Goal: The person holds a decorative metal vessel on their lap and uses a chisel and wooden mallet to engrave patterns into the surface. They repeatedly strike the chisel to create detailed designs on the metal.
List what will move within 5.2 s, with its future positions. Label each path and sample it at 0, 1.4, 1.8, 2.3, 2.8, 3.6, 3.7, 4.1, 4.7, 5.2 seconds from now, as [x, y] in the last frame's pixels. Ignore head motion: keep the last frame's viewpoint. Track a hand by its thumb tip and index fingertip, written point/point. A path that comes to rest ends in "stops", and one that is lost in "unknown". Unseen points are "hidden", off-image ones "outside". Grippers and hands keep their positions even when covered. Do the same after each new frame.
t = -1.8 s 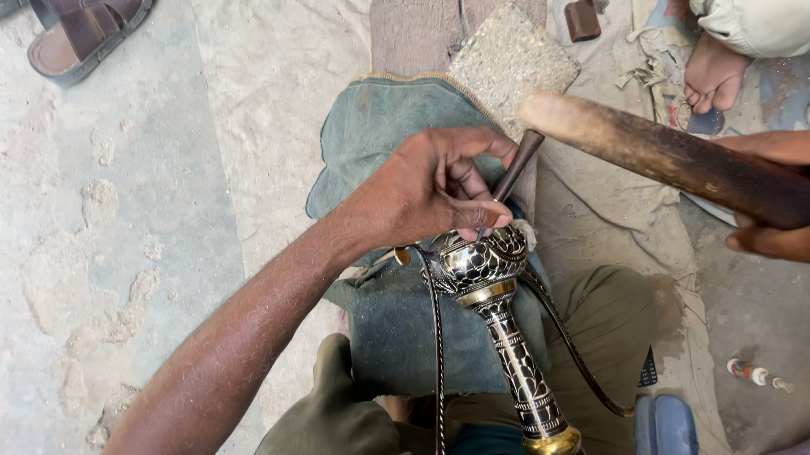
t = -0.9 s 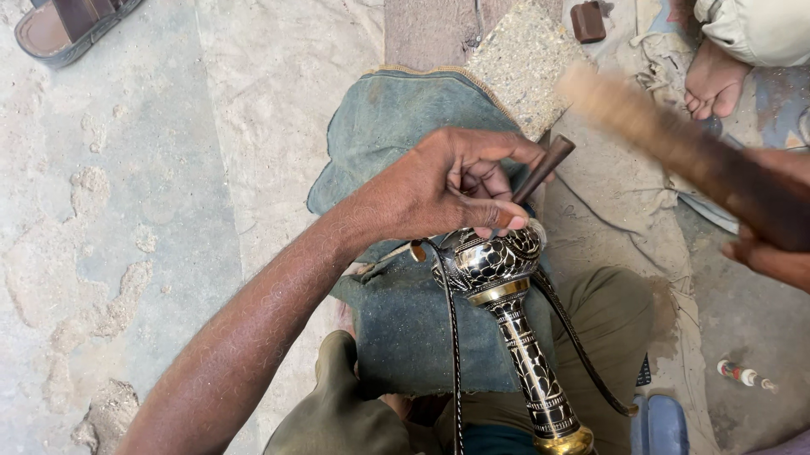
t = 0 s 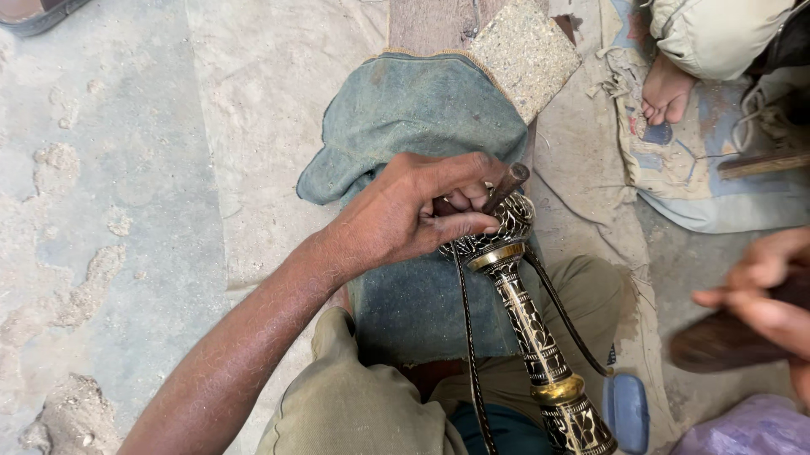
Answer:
metal chisel: [504, 190] [516, 204] [518, 208] [517, 202] [514, 203] [512, 194] [509, 201] [510, 200] [497, 166] [498, 163]
wooden mallet stick: [740, 335] [676, 229] [699, 220] [691, 232] [704, 212] [731, 190] [675, 233] [756, 200] [680, 237] [798, 70]
left hand: [494, 231]/[507, 181] [501, 237]/[524, 181] [500, 243]/[525, 184] [502, 238]/[526, 180] [503, 236]/[527, 180] [503, 233]/[524, 177] [503, 234]/[520, 181] [496, 234]/[520, 179] [494, 205]/[505, 152] [492, 208]/[506, 144]
right hand: [723, 306]/[725, 294] [698, 307]/[712, 289] [716, 301]/[736, 273] [709, 302]/[726, 284] [715, 298]/[743, 260] [706, 294]/[739, 263] [705, 295]/[741, 264] [720, 304]/[744, 264] [695, 327]/[712, 292] [760, 220]/[774, 211]

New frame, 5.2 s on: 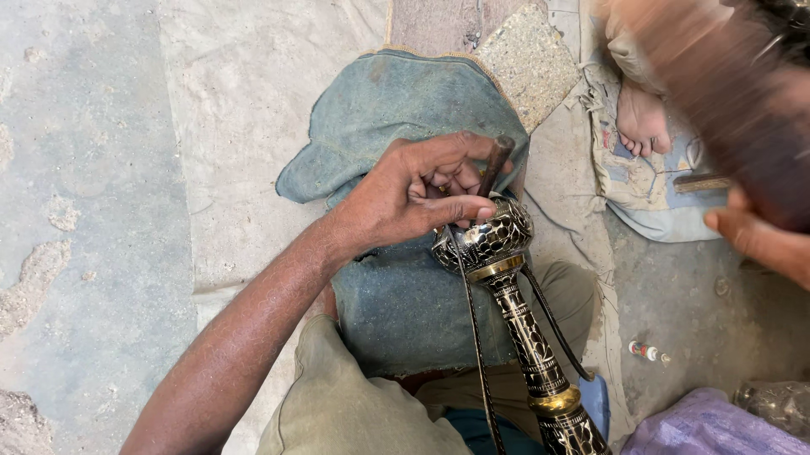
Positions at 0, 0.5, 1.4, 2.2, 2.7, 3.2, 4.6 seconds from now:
metal chisel: [494, 168] [499, 176] [467, 170] [546, 202] [565, 229] [568, 228] [555, 226]
wooden mallet stick: [734, 101] [755, 104] [603, 242] [632, 271] [573, 284] [603, 265] [593, 258]
left hand: [487, 213]/[502, 150] [491, 220]/[507, 157] [472, 208]/[476, 166] [540, 239]/[549, 204] [550, 253]/[568, 211] [554, 248]/[572, 212] [543, 248]/[559, 207]
right hand: [703, 231]/[714, 223] [706, 225]/[717, 222] [616, 306]/[633, 248] [566, 359]/[584, 335] [568, 339]/[590, 282] [564, 333]/[577, 282] [571, 318]/[580, 279]

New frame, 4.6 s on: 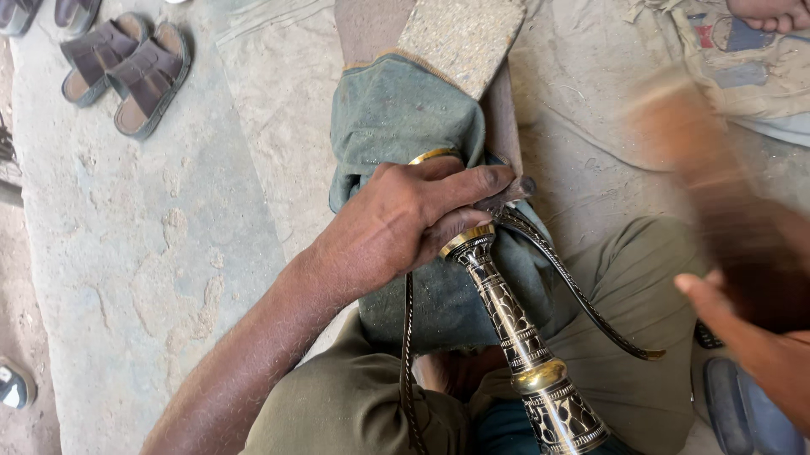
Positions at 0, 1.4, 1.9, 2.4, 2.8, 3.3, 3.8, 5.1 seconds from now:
metal chisel: [510, 193] [502, 191] [503, 198] [507, 202] [505, 211] [512, 209] [513, 203] [451, 166]
wooden mallet stick: [721, 202] outside [804, 155] outside [771, 232] [679, 244] [769, 336] [583, 113]
left hand: [495, 222]/[515, 171] [488, 220]/[506, 166] [489, 230]/[508, 180] [488, 233]/[513, 188] [485, 235]/[512, 197] [485, 237]/[513, 196] [486, 235]/[510, 191] [462, 199]/[453, 154]
right hand: [692, 294]/[705, 237] [682, 299]/[715, 278] [679, 287]/[713, 263] [714, 319]/[742, 299] [681, 325]/[707, 288] [661, 302]/[698, 254] [717, 296]/[748, 298] [694, 185]/[649, 93]

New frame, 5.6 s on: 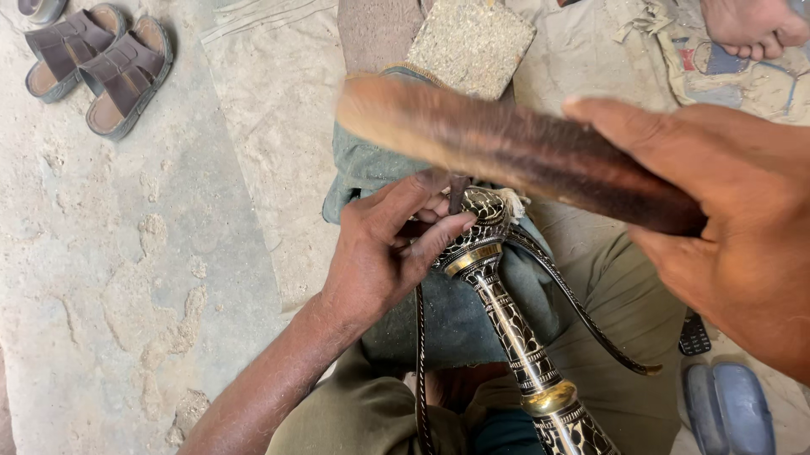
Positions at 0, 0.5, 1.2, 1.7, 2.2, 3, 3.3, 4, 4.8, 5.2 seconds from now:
metal chisel: [457, 195] [464, 189] [466, 192] [463, 191] [467, 184] [469, 191] [446, 167] [475, 163] [470, 165] [478, 167]
wooden mallet stick: [525, 152] [553, 105] [659, 103] [700, 94] outside outside [737, 324] [673, 91] [608, 116] [584, 129]
left hand: [467, 225]/[458, 176] [471, 227]/[464, 170] [471, 231]/[461, 177] [466, 230]/[458, 172] [465, 229]/[456, 171] [465, 236]/[463, 184] [460, 213]/[447, 164] [477, 207]/[475, 151] [476, 206]/[475, 151] [477, 210]/[476, 161]
right hand: [630, 205]/[589, 109] [629, 194]/[589, 128] [689, 222]/[663, 166] [732, 230]/[726, 192] [735, 238]/[737, 202] [718, 257]/[735, 221] [619, 305]/[654, 262] [717, 188]/[714, 128] [662, 178]/[648, 152] [659, 184]/[628, 111]

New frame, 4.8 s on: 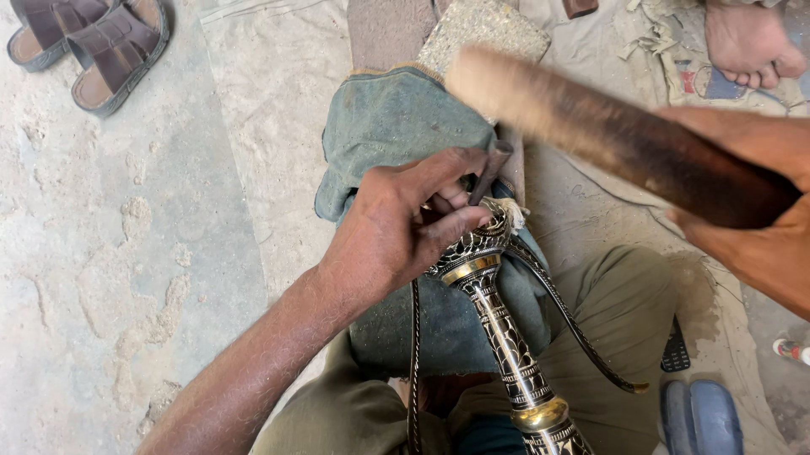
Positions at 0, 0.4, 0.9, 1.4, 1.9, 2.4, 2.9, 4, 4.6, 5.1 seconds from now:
wooden mallet stick: [620, 136] [603, 148] [613, 131] [638, 138] [677, 176] [722, 126] [761, 94] [809, 65] [728, 127] [699, 155]
right hand: [668, 204]/[655, 176] [671, 211]/[649, 136] [645, 192]/[645, 149] [648, 209]/[650, 137] [721, 227]/[715, 151] [742, 220]/[738, 196] [736, 236]/[744, 218] [751, 219]/[715, 162] [740, 220]/[712, 149] [746, 223]/[742, 168]

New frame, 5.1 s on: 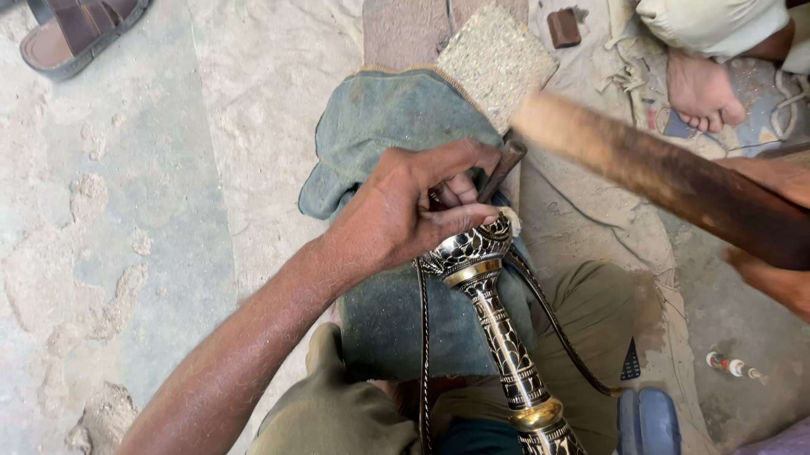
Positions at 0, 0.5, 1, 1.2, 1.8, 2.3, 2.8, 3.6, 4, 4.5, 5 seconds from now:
metal chisel: [500, 173] [500, 179] [501, 184] [485, 168] [509, 193] [514, 203] [511, 199] [528, 212] [521, 220] [523, 217] [530, 214]
wooden mallet stick: [664, 177] [681, 171] [734, 127] [728, 322] [700, 227] [650, 221] [650, 175] [691, 181] [648, 184] [667, 215] [694, 211]
left hand: [492, 217]/[500, 165] [490, 220]/[503, 162] [489, 223]/[508, 170] [486, 216]/[495, 166] [506, 232]/[491, 206] [509, 235]/[514, 186] [502, 236]/[513, 187] [516, 248]/[524, 201] [517, 252]/[525, 205] [515, 246]/[530, 197] [516, 245]/[535, 194]
right hand: [701, 238]/[699, 190] [706, 254]/[718, 230] [724, 244]/[744, 244] [688, 289]/[722, 282] [630, 336]/[645, 281] [674, 299]/[697, 212] [661, 276]/[677, 183] [635, 267]/[666, 175] [648, 292]/[671, 216] [653, 314]/[673, 246] [650, 320]/[673, 257]

